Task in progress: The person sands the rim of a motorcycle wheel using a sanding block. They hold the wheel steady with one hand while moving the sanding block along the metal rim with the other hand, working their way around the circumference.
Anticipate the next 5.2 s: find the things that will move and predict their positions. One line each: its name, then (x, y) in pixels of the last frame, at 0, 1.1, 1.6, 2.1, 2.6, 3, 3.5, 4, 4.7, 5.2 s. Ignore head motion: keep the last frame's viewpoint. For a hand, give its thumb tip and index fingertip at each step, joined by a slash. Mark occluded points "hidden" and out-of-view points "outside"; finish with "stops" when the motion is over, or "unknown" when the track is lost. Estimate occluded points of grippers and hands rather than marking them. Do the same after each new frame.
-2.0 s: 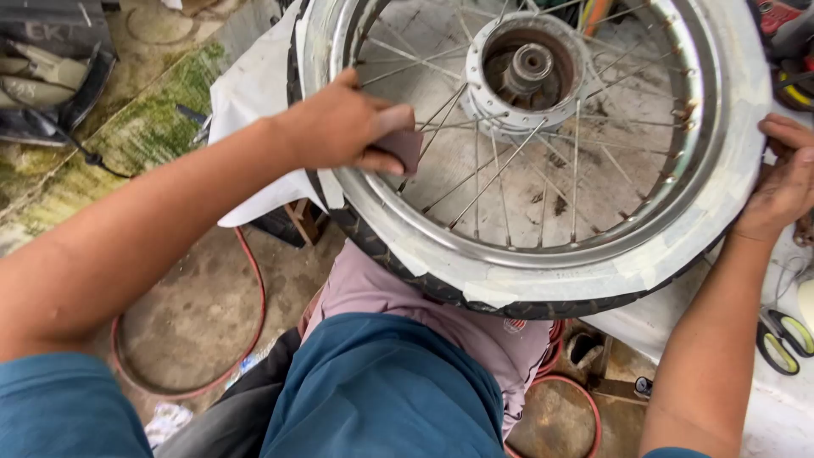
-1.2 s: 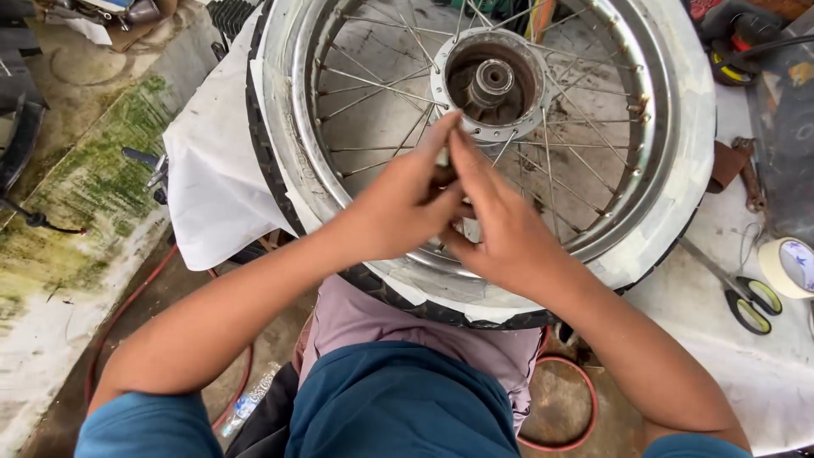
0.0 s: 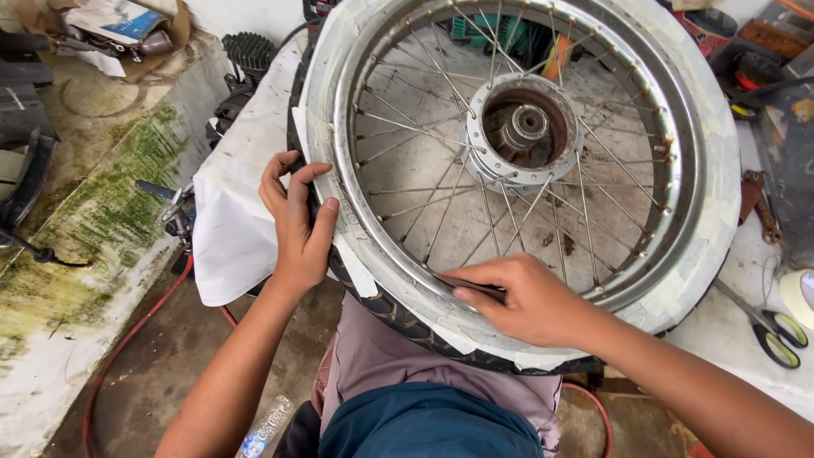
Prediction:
reddish-brown folded sandpaper: (473, 288) (372, 157) (364, 115) (373, 58) (379, 44) (364, 91) (355, 121) (357, 124) (375, 43) (375, 49)
left hand: (333, 198)/(328, 168) (327, 162)/(319, 143) (323, 98)/(317, 74) (311, 92)/(307, 71) (309, 93)/(304, 73) (311, 89)/(306, 66) (313, 92)/(304, 66) (312, 93)/(303, 66) stops
right hand: (462, 295)/(442, 282) (363, 165)/(369, 175) (362, 116)/(360, 133) (367, 65)/(368, 79) (372, 56)/(373, 71) (357, 103)/(359, 116) (353, 131)/(356, 145) (350, 146)/(354, 157) (370, 53)/(373, 62) (367, 59)/(368, 66)

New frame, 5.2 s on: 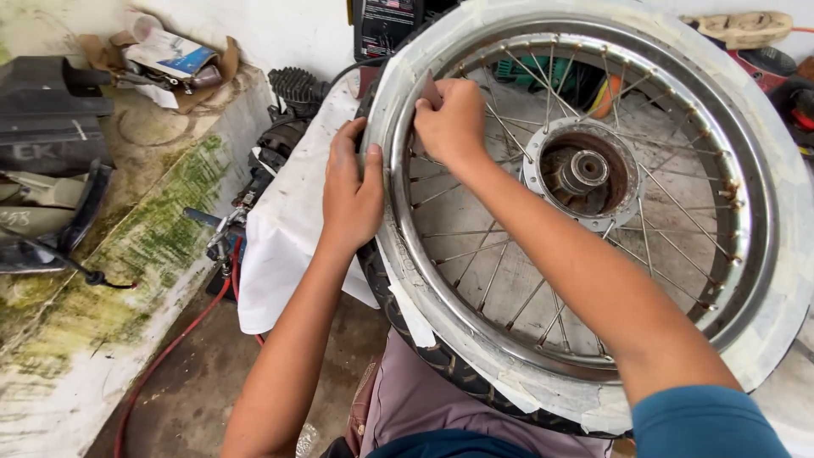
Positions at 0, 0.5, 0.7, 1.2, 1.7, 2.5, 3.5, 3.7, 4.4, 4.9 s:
reddish-brown folded sandpaper: (430, 93) (427, 88) (410, 178) (416, 149) (431, 136) (427, 171) (421, 143) (425, 124) (423, 173) (428, 168)
right hand: (422, 102)/(422, 108) (421, 98)/(444, 108) (405, 193)/(411, 203) (407, 169)/(415, 176) (412, 132)/(417, 125) (405, 165)/(417, 175) (410, 158)/(411, 140) (414, 131)/(413, 111) (409, 180)/(410, 135) (407, 171)/(411, 126)

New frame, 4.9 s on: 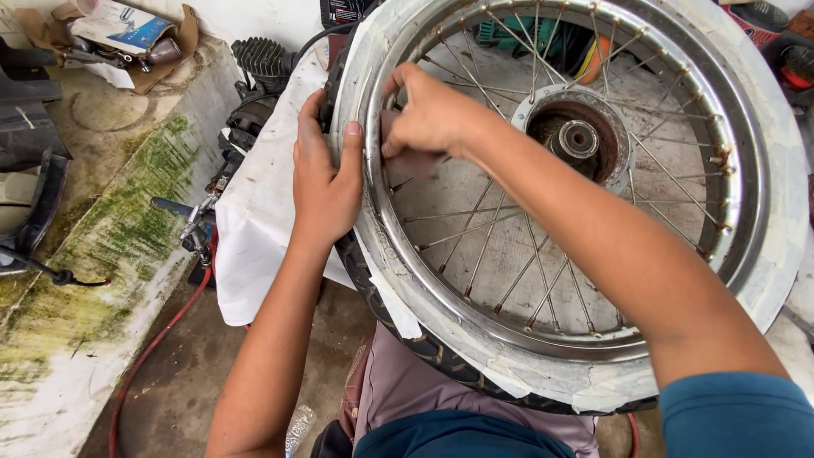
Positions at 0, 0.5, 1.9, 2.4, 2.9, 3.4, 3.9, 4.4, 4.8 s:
reddish-brown folded sandpaper: (407, 150) (413, 99) (411, 143) (415, 170) (408, 168) (439, 60) (446, 42) (466, 112) (477, 165)
left hand: (352, 127)/(323, 93) (349, 126)/(318, 93) (341, 123)/(310, 88) (342, 123)/(307, 90) (346, 121)/(311, 86) (355, 115)/(321, 78) (357, 131)/(333, 81) (534, 147)/(496, 101) (485, 192)/(469, 159)
right hand: (384, 155)/(386, 104) (400, 94)/(404, 38) (392, 141)/(386, 81) (394, 175)/(378, 119) (381, 181)/(377, 127) (417, 42)/(422, 23) (437, 23)/(439, 8) (452, 124)/(431, 108) (552, 186)/(499, 173)

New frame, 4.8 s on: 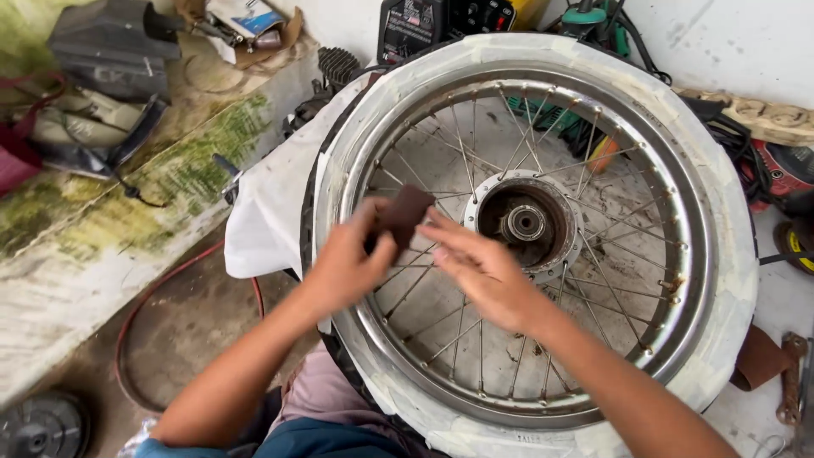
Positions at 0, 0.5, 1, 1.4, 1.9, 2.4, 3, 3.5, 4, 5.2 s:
reddish-brown folded sandpaper: (403, 219) (383, 143) (418, 96) (400, 102) (375, 109) (402, 129) (389, 139) (383, 167) (390, 147) (380, 165)
left hand: (399, 241)/(403, 212) (381, 165)/(377, 151) (407, 97)/(414, 93) (373, 134)/(393, 101) (376, 112)/(373, 98) (408, 139)/(384, 127) (393, 137)/(382, 127) (394, 140)/(380, 133) (398, 127)/(388, 117) (389, 139)/(376, 134)
right hand: (437, 255)/(414, 231) (512, 217)/(506, 199) (501, 219)/(501, 197) (506, 219)/(503, 198) (521, 216)/(512, 198) (517, 225)/(507, 205) (513, 231)/(509, 198) (512, 237)/(510, 201) (512, 241)/(511, 199) (518, 238)/(514, 196)

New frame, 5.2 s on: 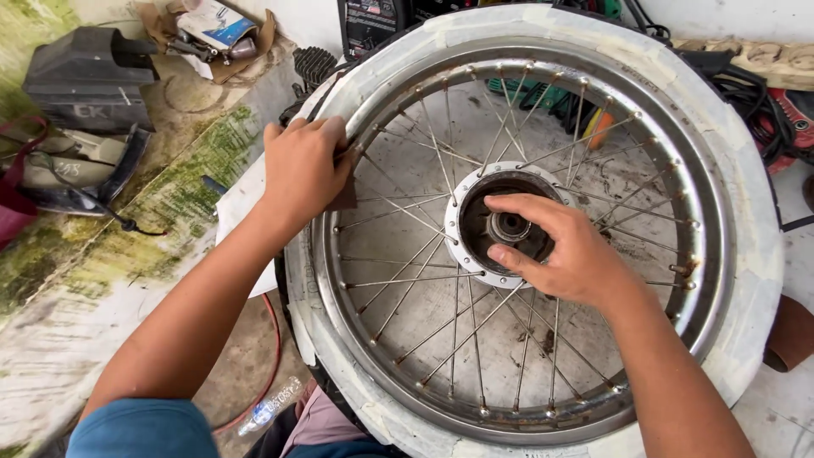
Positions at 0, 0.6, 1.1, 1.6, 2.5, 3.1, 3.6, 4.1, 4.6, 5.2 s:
reddish-brown folded sandpaper: (343, 182) (355, 137) (363, 129) (391, 102) (358, 150) (368, 138) (366, 163) (366, 162) (362, 148) (364, 168)
left hand: (349, 152)/(333, 150) (365, 101)/(334, 55) (336, 100)/(337, 85) (303, 100)/(310, 81) (296, 99)/(315, 92) (305, 100)/(317, 89) (302, 95)/(318, 85) (304, 95)/(317, 85) (308, 96)/(319, 85) (314, 99)/(319, 84)
right hand: (492, 253)/(486, 203) (380, 228)/(401, 140) (390, 170)/(371, 138) (399, 115)/(396, 93) (338, 158)/(350, 166) (366, 128)/(366, 133) (334, 133)/(362, 163) (354, 144)/(354, 151) (346, 139)/(346, 141) (351, 148)/(349, 154)

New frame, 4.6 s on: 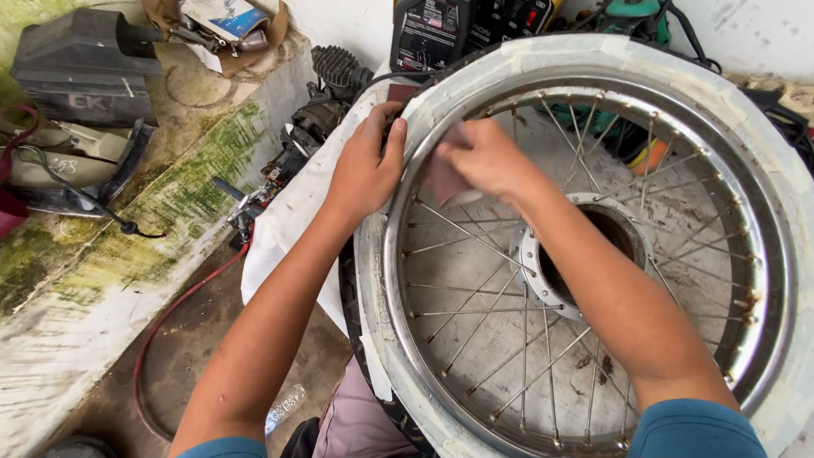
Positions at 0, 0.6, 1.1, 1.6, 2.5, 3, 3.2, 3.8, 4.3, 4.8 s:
reddish-brown folded sandpaper: (448, 172) (440, 189) (456, 161) (462, 155) (450, 166) (458, 159) (449, 171) (472, 149) (454, 180) (473, 144)
left hand: (400, 116)/(402, 102) (406, 120)/(402, 101) (408, 118)/(404, 101) (406, 118)/(403, 99) (406, 117)/(401, 100) (403, 116)/(401, 101) (403, 117)/(401, 102) (421, 184)/(408, 102) (421, 114)/(412, 108) (417, 109)/(408, 102)
right hand: (433, 162)/(428, 163) (428, 169)/(423, 174) (446, 137)/(440, 141) (449, 132)/(443, 134) (433, 140)/(425, 147) (413, 166)/(410, 171) (430, 147)/(427, 154) (458, 118)/(458, 123) (436, 151)/(430, 152) (467, 137)/(461, 130)

